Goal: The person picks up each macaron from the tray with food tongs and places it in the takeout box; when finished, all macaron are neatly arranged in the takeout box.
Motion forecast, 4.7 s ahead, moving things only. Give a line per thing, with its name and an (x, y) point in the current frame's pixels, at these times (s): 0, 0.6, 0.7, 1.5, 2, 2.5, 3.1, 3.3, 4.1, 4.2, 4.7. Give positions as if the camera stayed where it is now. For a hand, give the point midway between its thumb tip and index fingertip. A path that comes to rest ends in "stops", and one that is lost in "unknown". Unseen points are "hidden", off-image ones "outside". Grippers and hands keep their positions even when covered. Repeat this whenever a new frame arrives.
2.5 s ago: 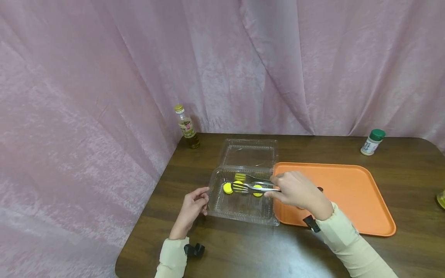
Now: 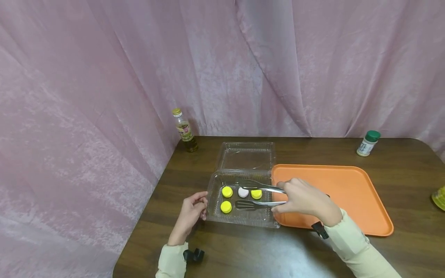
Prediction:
metal food tongs: (273, 196) (291, 197) (295, 198) (332, 205) (351, 212) (365, 219) (359, 215) (358, 213) (341, 199) (337, 198) (316, 190)
pale pink macaron: (324, 205) (324, 205) (324, 205) (324, 205) (324, 205) (324, 205) (323, 204) (322, 201) (307, 189) (303, 188) (285, 184)
right hand: (274, 202) (290, 199) (294, 200) (326, 207) (346, 216) (361, 226) (360, 226) (359, 224) (340, 207) (337, 206) (315, 195)

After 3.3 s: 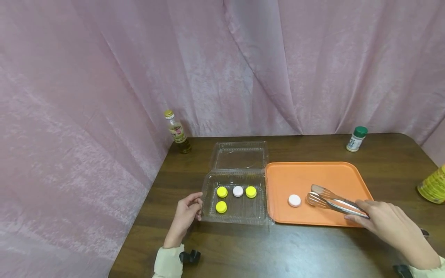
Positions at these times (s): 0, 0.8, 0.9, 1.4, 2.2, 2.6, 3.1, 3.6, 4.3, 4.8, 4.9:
metal food tongs: (349, 207) (333, 194) (328, 193) (309, 186) (282, 186) (270, 190) (267, 196) (264, 198) (267, 194) (275, 190) (278, 189)
pale pink macaron: (314, 197) (299, 186) (295, 185) (278, 181) (255, 183) (244, 189) (240, 199) (238, 205) stops
right hand: (350, 217) (332, 202) (328, 201) (308, 191) (283, 189) (271, 194) (265, 200) (264, 202) (265, 197) (273, 194) (275, 193)

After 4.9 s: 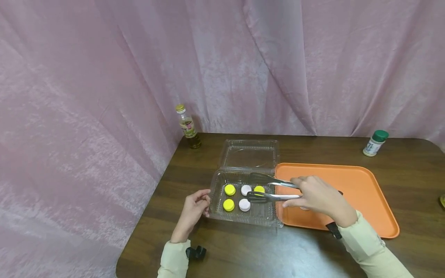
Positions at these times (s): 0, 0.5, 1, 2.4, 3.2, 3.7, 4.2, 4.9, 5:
metal food tongs: (287, 191) (300, 186) (316, 188) (340, 205) (341, 209) (338, 205) (332, 198) (325, 187) (321, 185)
pale pink macaron: (304, 204) (304, 204) (304, 204) (304, 204) (305, 203) (302, 198) (296, 192) (290, 184) (287, 183)
right hand: (284, 195) (296, 190) (308, 190) (334, 210) (337, 215) (334, 208) (329, 202) (326, 196) (324, 195)

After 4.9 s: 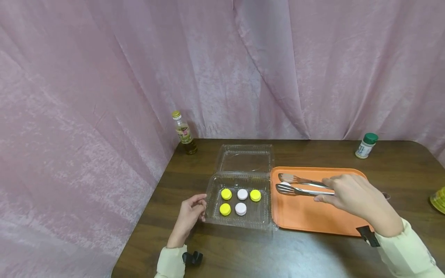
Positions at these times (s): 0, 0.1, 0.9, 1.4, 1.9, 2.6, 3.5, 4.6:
metal food tongs: (318, 188) (315, 187) (289, 193) (280, 197) (276, 201) (276, 198) (292, 178) (334, 159)
pale pink macaron: (285, 186) (282, 185) (260, 194) (256, 203) (254, 209) stops
right hand: (320, 198) (318, 197) (291, 201) (283, 204) (278, 207) (279, 206) (292, 182) (333, 162)

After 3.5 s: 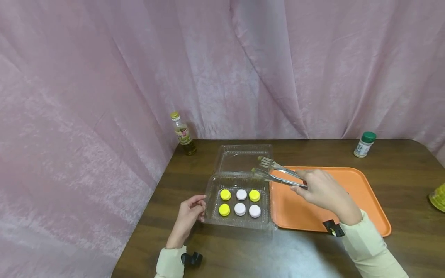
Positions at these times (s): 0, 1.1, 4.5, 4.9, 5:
metal food tongs: (291, 178) (332, 158) hidden (409, 200) (409, 200)
right hand: (291, 182) (331, 161) unknown

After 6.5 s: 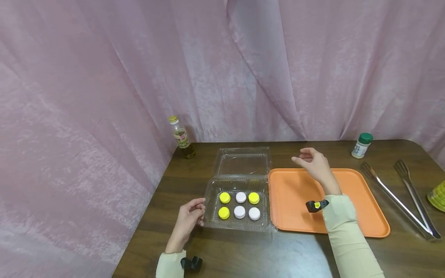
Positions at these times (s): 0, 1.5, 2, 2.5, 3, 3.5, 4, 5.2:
clear plastic takeout box: (241, 188) (240, 183) (240, 180) (240, 181) (239, 187) (239, 194) (237, 199) (237, 203)
left hand: (204, 205) (203, 205) (203, 205) (203, 205) (203, 205) (203, 206) (203, 205) (197, 211)
right hand: (294, 154) (268, 160) (268, 158) (269, 161) (270, 168) (271, 178) (271, 192) (273, 215)

